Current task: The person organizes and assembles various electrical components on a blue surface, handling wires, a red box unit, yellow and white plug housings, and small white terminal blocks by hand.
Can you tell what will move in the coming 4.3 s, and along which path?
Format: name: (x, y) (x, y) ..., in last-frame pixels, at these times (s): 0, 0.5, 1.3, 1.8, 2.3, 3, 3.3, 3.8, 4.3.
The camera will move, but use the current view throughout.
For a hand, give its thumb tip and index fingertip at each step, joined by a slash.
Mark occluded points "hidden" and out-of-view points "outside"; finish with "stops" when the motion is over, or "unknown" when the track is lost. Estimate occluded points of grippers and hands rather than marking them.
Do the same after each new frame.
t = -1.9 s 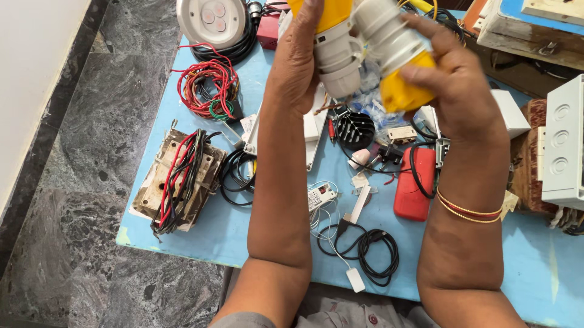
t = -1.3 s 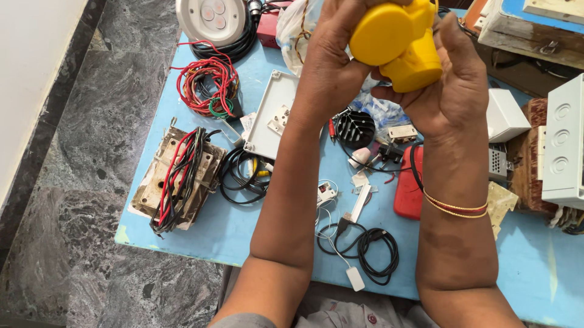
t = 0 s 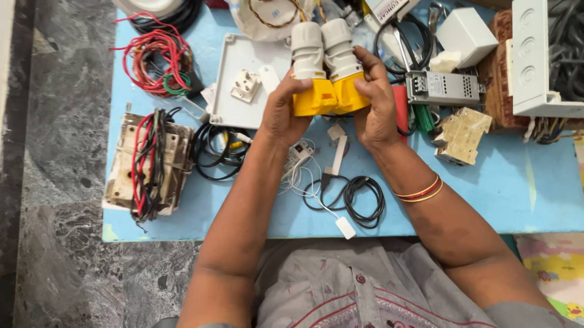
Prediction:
yellow and white industrial plug: (310, 71) (311, 83) (314, 89) (312, 91) (316, 90) (303, 89) (319, 126) (334, 130) (329, 129)
yellow and white industrial plug: (344, 67) (342, 76) (349, 75) (347, 74) (348, 69) (336, 79) (358, 129) (369, 136) (366, 136)
left hand: (305, 84)/(316, 57) (307, 81)/(325, 77) (323, 96)/(328, 80) (322, 100)/(326, 87) (306, 91)/(328, 87) (295, 92)/(321, 79) (310, 127)/(352, 113) (313, 143)/(365, 131) (303, 142)/(360, 129)
right hand: (362, 83)/(356, 50) (362, 84)/(349, 61) (374, 79)/(359, 63) (368, 80)/(357, 64) (372, 79)/(354, 57) (373, 79)/(344, 56) (391, 64)/(329, 71) (370, 72)/(346, 71) (357, 82)/(383, 67)

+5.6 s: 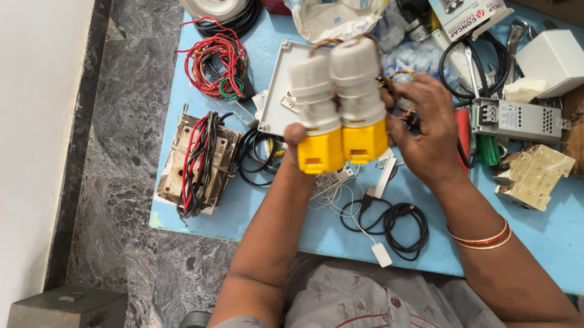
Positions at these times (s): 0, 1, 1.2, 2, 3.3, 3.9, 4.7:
yellow and white industrial plug: (316, 114) (265, 82) (256, 77) (282, 73) (363, 106) (397, 107) (395, 113)
yellow and white industrial plug: (360, 100) (291, 54) (280, 50) (300, 46) (368, 64) (408, 58) (384, 46)
left hand: (304, 124)/(360, 84) (250, 93)/(285, 46) (248, 87)/(270, 46) (287, 81)/(308, 63) (382, 128)/(371, 69) (412, 144)/(390, 68) (395, 151)/(346, 43)
right hand: (386, 115)/(399, 88) (398, 133)/(388, 93) (389, 140)/(377, 96) (342, 202)/(344, 166) (381, 163)/(409, 68) (429, 121)/(432, 60) (440, 118)/(416, 75)

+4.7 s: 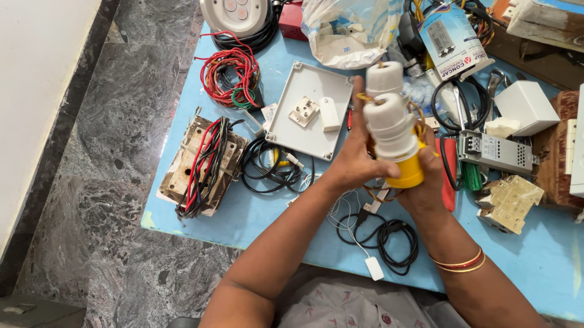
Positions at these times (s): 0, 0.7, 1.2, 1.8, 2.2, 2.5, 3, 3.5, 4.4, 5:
yellow and white industrial plug: (394, 139) (398, 126) (347, 92) (354, 105) (391, 143) (391, 148) (407, 193) (392, 153) (455, 104) (436, 108)
yellow and white industrial plug: (388, 84) (407, 75) (351, 46) (352, 67) (387, 114) (394, 117) (418, 156) (420, 133) (500, 84) (480, 88)
grey junction box lid: (310, 110) (310, 110) (310, 110) (310, 110) (310, 110) (310, 110) (310, 110) (310, 110) (334, 122) (340, 121)
white square terminal block: (304, 111) (304, 111) (304, 111) (304, 111) (304, 111) (304, 111) (304, 111) (304, 111) (323, 119) (334, 123)
small white plastic cover: (329, 114) (329, 114) (329, 114) (329, 114) (329, 114) (329, 114) (329, 114) (329, 114) (347, 118) (358, 117)
white LED driver with thin wires: (327, 188) (327, 188) (327, 188) (327, 188) hidden hidden hidden hidden (330, 219) (346, 230)
coiled black cable with yellow connector: (271, 165) (271, 165) (271, 165) (271, 165) (271, 165) (271, 165) (271, 165) (271, 165) (272, 198) (304, 215)
left hand: (395, 170)/(355, 78) (421, 175)/(385, 88) (380, 136)/(340, 70) (349, 131)/(335, 61) (369, 163)/(389, 106) (369, 169)/(395, 113) (388, 175)/(425, 161) (379, 131)/(413, 120) (361, 127)/(306, 94) (316, 70)/(280, 51)
right hand: (430, 148)/(408, 113) (436, 140)/(412, 114) (378, 156)/(392, 113) (384, 164)/(377, 147) (383, 178)/(393, 160) (403, 162)/(423, 146) (419, 174)/(424, 111) (403, 158)/(397, 114) (490, 117)/(470, 90) (472, 117)/(454, 92)

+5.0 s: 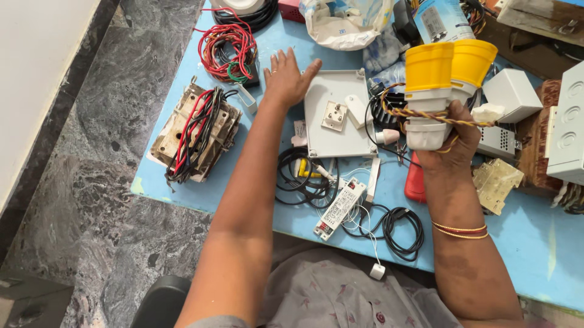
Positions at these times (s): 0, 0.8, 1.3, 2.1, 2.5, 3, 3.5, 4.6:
yellow and white industrial plug: (428, 96) (414, 103) (428, 105) (417, 102) (415, 105) (401, 103) (288, 59) (269, 63)
yellow and white industrial plug: (467, 77) (451, 84) (467, 91) (455, 91) (453, 92) (436, 85) (319, 43) (297, 53)
grey junction box lid: (339, 113) (342, 115) (335, 124) (338, 127) (345, 129) (358, 146) (363, 158) (362, 148)
white square terminal block: (334, 116) (351, 123) (347, 129) (348, 130) (358, 128) (369, 144) hidden (374, 148)
white LED driver with thin wires: (339, 210) (340, 208) (343, 215) (347, 224) (384, 231) stops
coiled black cable with yellow connector: (306, 177) (306, 177) (306, 177) (323, 201) (335, 197) stops
coiled black USB cable: (395, 231) (395, 231) (406, 216) (416, 213) stops
narrow white plastic strip: (373, 179) (373, 179) (377, 180) (384, 180) (396, 183) (396, 183) hidden hidden
left hand: (320, 63)/(288, 44) (345, 239)/(365, 142) (401, 245)/(413, 160) (331, 166)/(302, 128) (328, 135)/(300, 108) (329, 92)/(330, 93) (339, 105)/(334, 95) (339, 98)/(334, 82)
right hand: (460, 103)/(444, 82) (444, 110)/(430, 85) (459, 114)/(442, 91) (448, 109)/(437, 85) (444, 111)/(438, 84) (428, 109)/(426, 80) (309, 52)/(316, 39) (310, 77)/(310, 35)

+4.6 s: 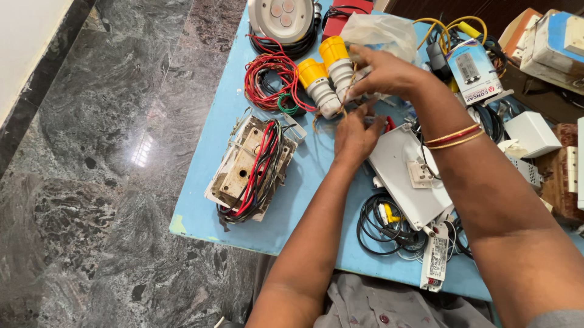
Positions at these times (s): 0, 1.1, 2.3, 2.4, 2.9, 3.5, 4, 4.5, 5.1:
yellow and white industrial plug: (340, 68) (330, 53) stops
plastic bag of white terminal blocks: (385, 38) (430, 74) (387, 72) (385, 70) (364, 63) (372, 57) (389, 62) (391, 84) (385, 81)
left hand: (383, 118)/(374, 100) (385, 108)/(361, 80) (379, 68)/(376, 33) (373, 82)/(361, 37) (358, 84)/(346, 36) (363, 82)/(343, 26) (368, 60)/(363, 24) (375, 95)/(383, 48) (351, 76)/(364, 72)
right hand: (353, 94)/(350, 51) (483, 56)/(487, 49) (419, 70)/(427, 74) (434, 69)/(437, 74) (383, 94)/(381, 93) (413, 62)/(403, 60) (420, 63)/(418, 53) (409, 91)/(400, 78) (413, 88)/(426, 73)

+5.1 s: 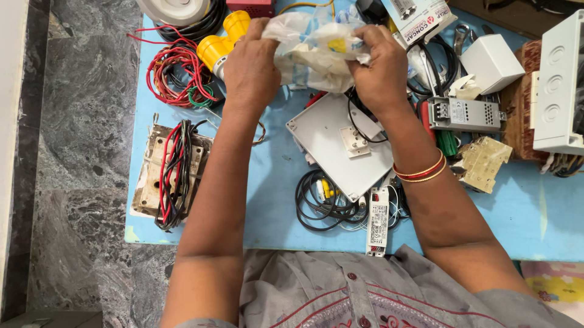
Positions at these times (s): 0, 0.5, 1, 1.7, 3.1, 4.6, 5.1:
plastic bag of white terminal blocks: (315, 52) (318, 42) (311, 35) (311, 37) (310, 57) (292, 51) (309, 63)
left hand: (269, 61)/(284, 50) (287, 57)/(296, 23) (288, 75)/(276, 24) (299, 75)/(279, 38) (286, 81)/(272, 35) (291, 75)/(267, 36) (291, 71)/(262, 44)
right hand: (346, 57)/(354, 37) (327, 69)/(319, 59) (310, 52)/(317, 50) (299, 55)/(315, 29) (329, 72)/(328, 62) (312, 49)/(313, 36) (360, 113)/(360, 99)

